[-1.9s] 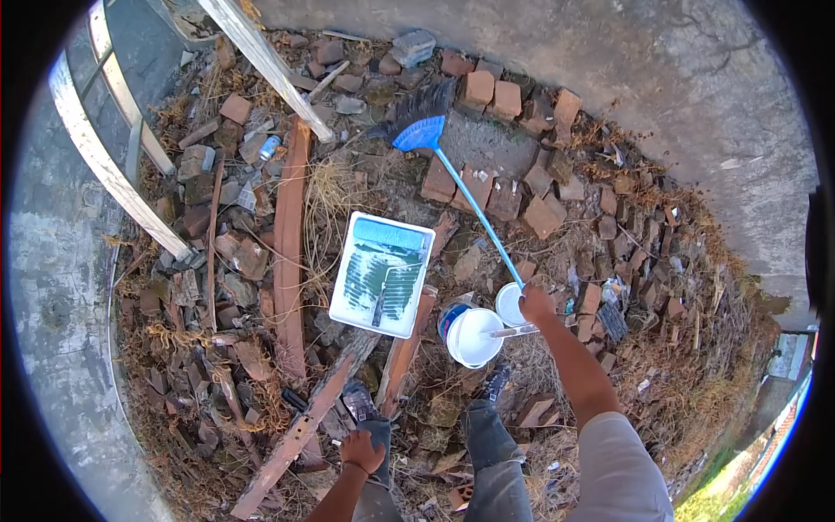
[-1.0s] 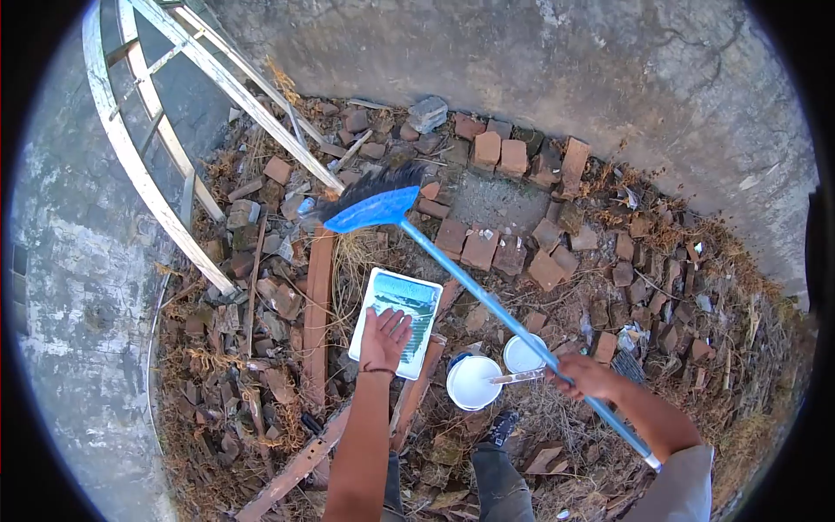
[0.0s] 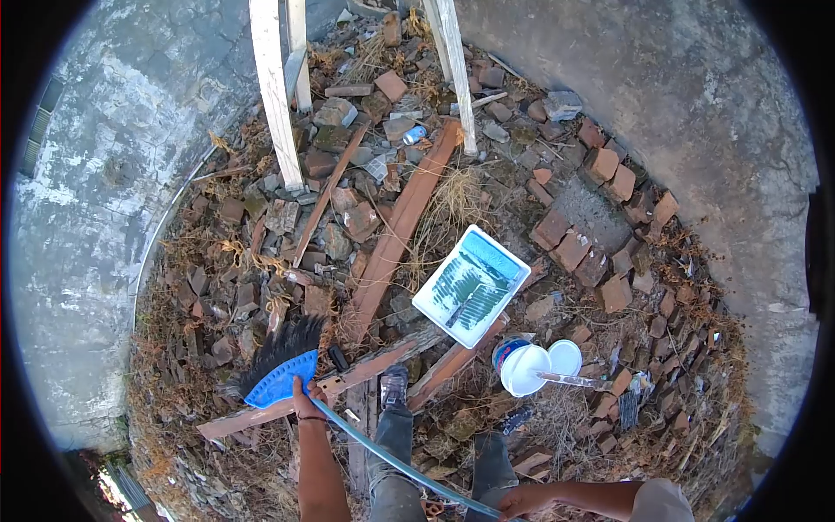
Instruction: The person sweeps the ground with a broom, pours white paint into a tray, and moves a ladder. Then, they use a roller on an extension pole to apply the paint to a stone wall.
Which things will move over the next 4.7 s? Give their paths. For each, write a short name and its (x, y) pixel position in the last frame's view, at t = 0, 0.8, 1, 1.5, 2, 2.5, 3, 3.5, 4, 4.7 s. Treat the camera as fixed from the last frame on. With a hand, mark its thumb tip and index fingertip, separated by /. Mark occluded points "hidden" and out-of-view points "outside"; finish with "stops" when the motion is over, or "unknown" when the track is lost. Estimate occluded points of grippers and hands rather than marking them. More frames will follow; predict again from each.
blue broom head with black bristles: (282, 371) (286, 350) (297, 327) (289, 323) (311, 340) stops
long blue pole: (417, 476) (414, 450) (400, 434) (400, 426) (479, 426) (484, 435) (480, 435) (498, 445) (547, 465) (545, 507)
blue paint roller: (492, 257) (492, 257) (492, 257) (492, 257) (492, 257) (492, 257) (502, 260) (443, 277) (404, 295) (410, 303)
left hand: (294, 375)/(306, 384) (301, 351)/(312, 359) (315, 332)/(323, 338) (303, 322)/(311, 329) (407, 329)/(396, 318) (470, 328)/(459, 309) (488, 308)/(485, 315) (474, 313)/(482, 323) (464, 338)/(468, 348) (461, 373)/(467, 382)
right hand: (504, 517)/(498, 513) (472, 475)/(469, 487) (456, 486)/(455, 490) (476, 484)/(481, 481) (508, 503)/(510, 499) (511, 510)/(512, 505) (518, 521)/(520, 514) outside outside outside

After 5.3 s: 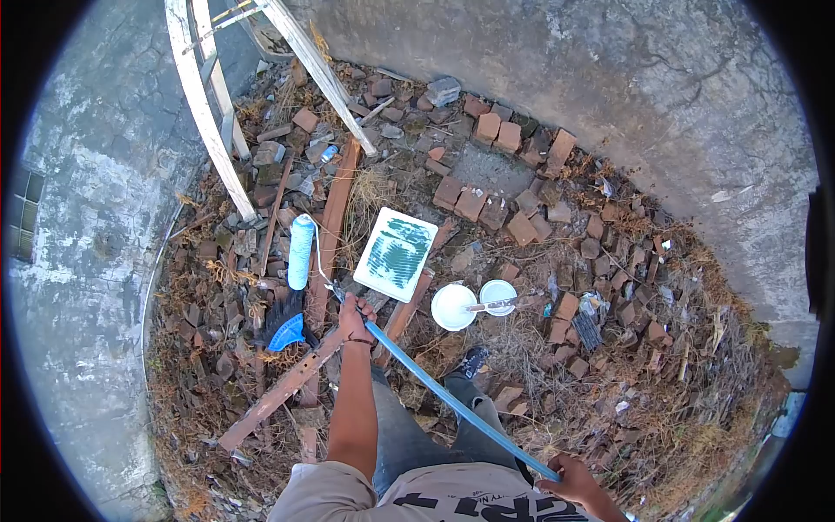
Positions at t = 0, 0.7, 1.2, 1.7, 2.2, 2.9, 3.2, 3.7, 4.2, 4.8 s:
long blue pole: (457, 405) (442, 425) (427, 416) (415, 395) (438, 389) (432, 366) stops
blue paint roller: (300, 253) (312, 233) (321, 243) (317, 269) (304, 300) stops
paint-stained wooden stir stick: (501, 304) (501, 304) (501, 304) (501, 304) (501, 304) (452, 334) (445, 352) (439, 355) (450, 340) (460, 333)
left hand: (349, 293)/(355, 301) (351, 288)/(357, 297) (352, 293)/(355, 302) (361, 308)/(356, 311) (351, 328)/(354, 329) (441, 310)/(431, 312) (433, 311)/(432, 316) (419, 303)/(432, 313) (431, 310)/(439, 316) (423, 320)/(433, 324)
right hand: (541, 480)/(551, 479) (514, 477)/(514, 488) (497, 457)/(499, 466) (464, 414)/(470, 430) (472, 304)/(476, 288) (449, 340)/(453, 342) (428, 318)/(444, 309) (428, 310)/(437, 307) (437, 304)/(442, 313) (439, 319)/(447, 328)

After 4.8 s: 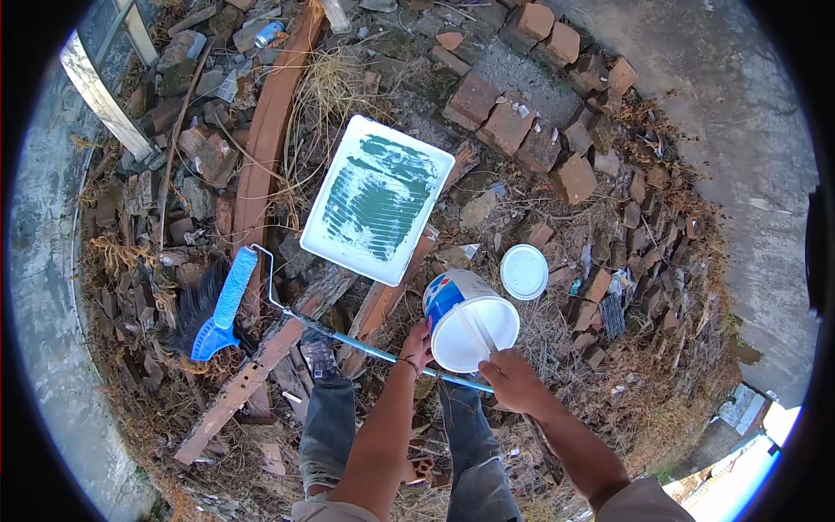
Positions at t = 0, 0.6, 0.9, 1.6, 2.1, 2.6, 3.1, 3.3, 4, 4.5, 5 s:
white paint bucket with blue label: (470, 324) (396, 322) (368, 305) (373, 294) (365, 291) (365, 287) (366, 288) (364, 296) (366, 283) (369, 282) (373, 280)
paint-stained wooden stir stick: (511, 381) (452, 388) (435, 370) (428, 340) (421, 340) (418, 338) (418, 364) (409, 364) (426, 339) (427, 325) (427, 325)
left hand: (424, 320)/(436, 320) (344, 339)/(363, 336) (327, 337)/(347, 333) (334, 330)/(352, 329) (329, 329)/(348, 327) (327, 328)/(346, 324) (321, 323)/(351, 320) (312, 323)/(347, 311) (320, 324)/(349, 323) (324, 324)/(352, 323) (328, 323)/(357, 321)
right hand: (483, 366)/(493, 375) (386, 382)/(402, 369) (354, 361)/(371, 351) (354, 342)/(372, 327) (342, 337)/(360, 320) (334, 334)/(354, 318) (338, 352)/(358, 330) (337, 364)/(357, 342) (347, 334)/(365, 316) (347, 329)/(370, 314) (346, 327)/(371, 311)

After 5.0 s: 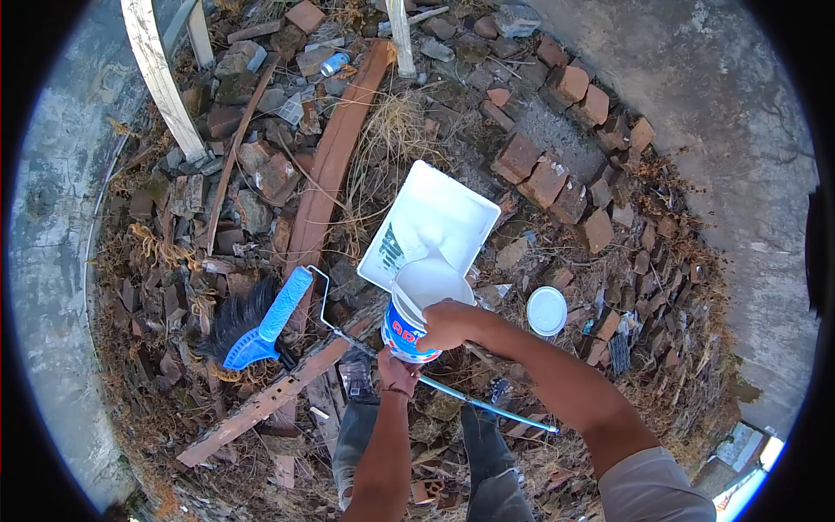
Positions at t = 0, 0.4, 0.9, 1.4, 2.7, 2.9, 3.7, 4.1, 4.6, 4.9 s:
long blue pole: (457, 394) (457, 394) (457, 394) (457, 394) (457, 394) (457, 394) (450, 399) (424, 401) (497, 512) hidden
blue paint roller: (286, 304) (286, 304) (286, 304) (286, 304) (286, 304) (286, 304) (286, 304) (272, 299) (163, 220) hidden
white paint bucket with blue label: (425, 309) (430, 309) (439, 336) (497, 334) (548, 271) stops
paint-stained wooden stir stick: (476, 350) (481, 358) (480, 388) (547, 388) (572, 300) (562, 288) (562, 305) stops
left hand: (385, 345)/(409, 344) (390, 345)/(412, 345) (385, 336)/(415, 321) (407, 351)/(416, 354) (449, 419)/(443, 422) (452, 418)/(444, 421) (415, 453)/(396, 440) (349, 478)/(334, 455) (266, 461)/(272, 457) unknown
right hand: (425, 346)/(443, 335) (430, 352)/(444, 336) (443, 397)/(455, 378) (515, 388)/(528, 378) (555, 286)/(557, 277) (560, 295)/(561, 270) (465, 405)/(472, 392) (477, 449)/(485, 436) outside unknown

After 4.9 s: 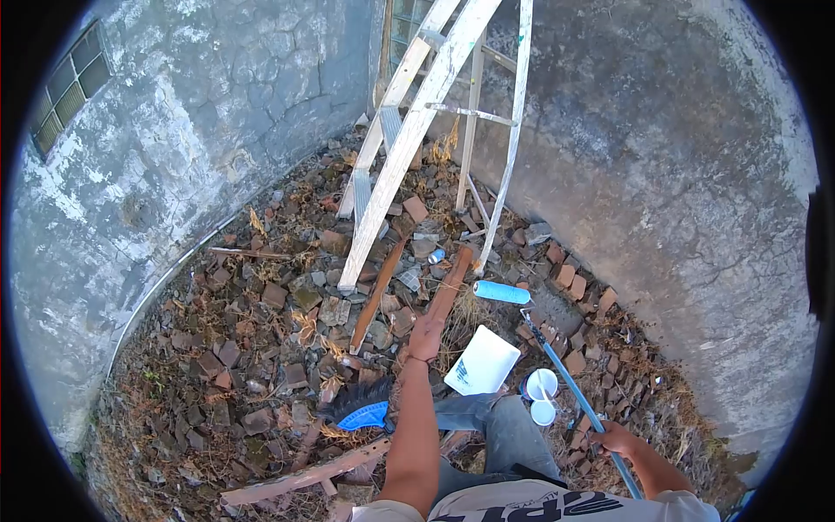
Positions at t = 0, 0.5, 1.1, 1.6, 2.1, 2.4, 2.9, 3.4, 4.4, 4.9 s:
long blue pole: (590, 412) (539, 390) (519, 391) (519, 384) (508, 366) (497, 373) (469, 404) (459, 419) (505, 378) (508, 329)
blue paint roller: (502, 292) (484, 275) (483, 271) (505, 266) (499, 254) (496, 260) (483, 303) (482, 333) (480, 274) (455, 240)
aluminium stepladder: (431, 111) (467, 49) (460, 63) (411, 36) (394, 36) (403, 45) (424, 52) (431, 44) (307, 37) (221, 71)
left hand: (441, 320)/(434, 318) (458, 69)/(428, 50) (477, 41)/(458, 37) (422, 1)/outside (407, 12)/(392, 13) (422, 18)/(409, 17) (452, 31)/(440, 29) (460, 33)/(450, 30) outside (220, 6)/(207, 4)
right hand: (590, 437)/(592, 436) (535, 383)/(536, 383) (527, 386)/(526, 387) (520, 385)/(519, 385) (509, 365)/(506, 370) (497, 371)/(496, 378) (469, 397)/(468, 407) (455, 421)/(454, 430) (503, 387)/(506, 390) (514, 342)/(518, 343)

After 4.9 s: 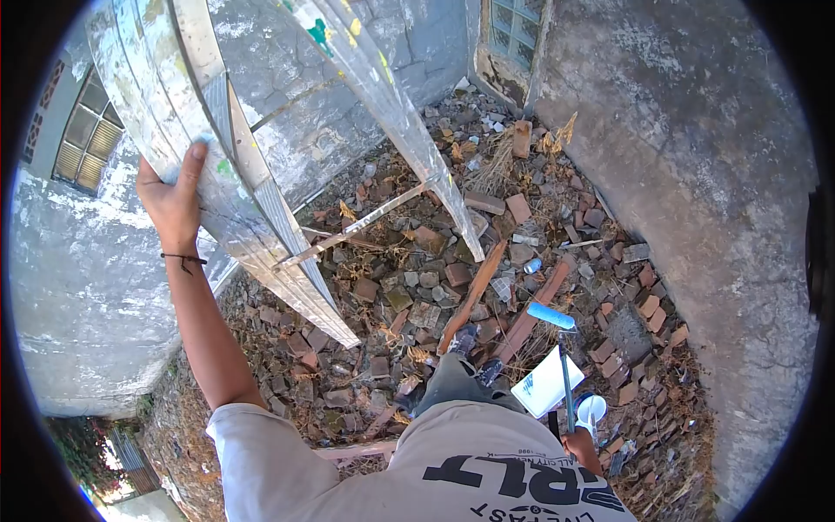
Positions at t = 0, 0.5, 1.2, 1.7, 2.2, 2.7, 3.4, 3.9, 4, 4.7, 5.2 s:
long blue pole: (570, 405) (566, 404) (563, 390) (551, 393) (553, 408) (541, 458) (523, 516) (520, 491) (513, 486) (497, 474) (503, 467)
blue paint roller: (551, 316) (542, 326) (536, 305) (540, 316) (539, 336) (564, 371) (568, 409) (568, 416) (559, 415) (540, 402) (541, 394)
aluminium stepladder: (261, 163) (231, 185) (243, 178) (264, 155) (255, 160) (365, 197) stops
left hand: (197, 142)/(179, 129) (173, 193)/(161, 186) (214, 195)/(205, 194) (228, 157)/(222, 157) (218, 160)/(204, 162) (216, 215)/(203, 235) (480, 362)/(481, 345) (568, 357)/(587, 343) (573, 352)/(597, 338) (489, 328)/(484, 324) (543, 348)/(561, 343)
right hand: (564, 437)/(566, 441) (566, 438)/(568, 446) (564, 424)/(567, 430) (548, 427)/(551, 430) (546, 435)/(552, 437) (529, 475)/(528, 478) (518, 521)/(518, 521) outside (490, 517)/(491, 518) (484, 502)/(485, 503) (491, 496)/(492, 498)

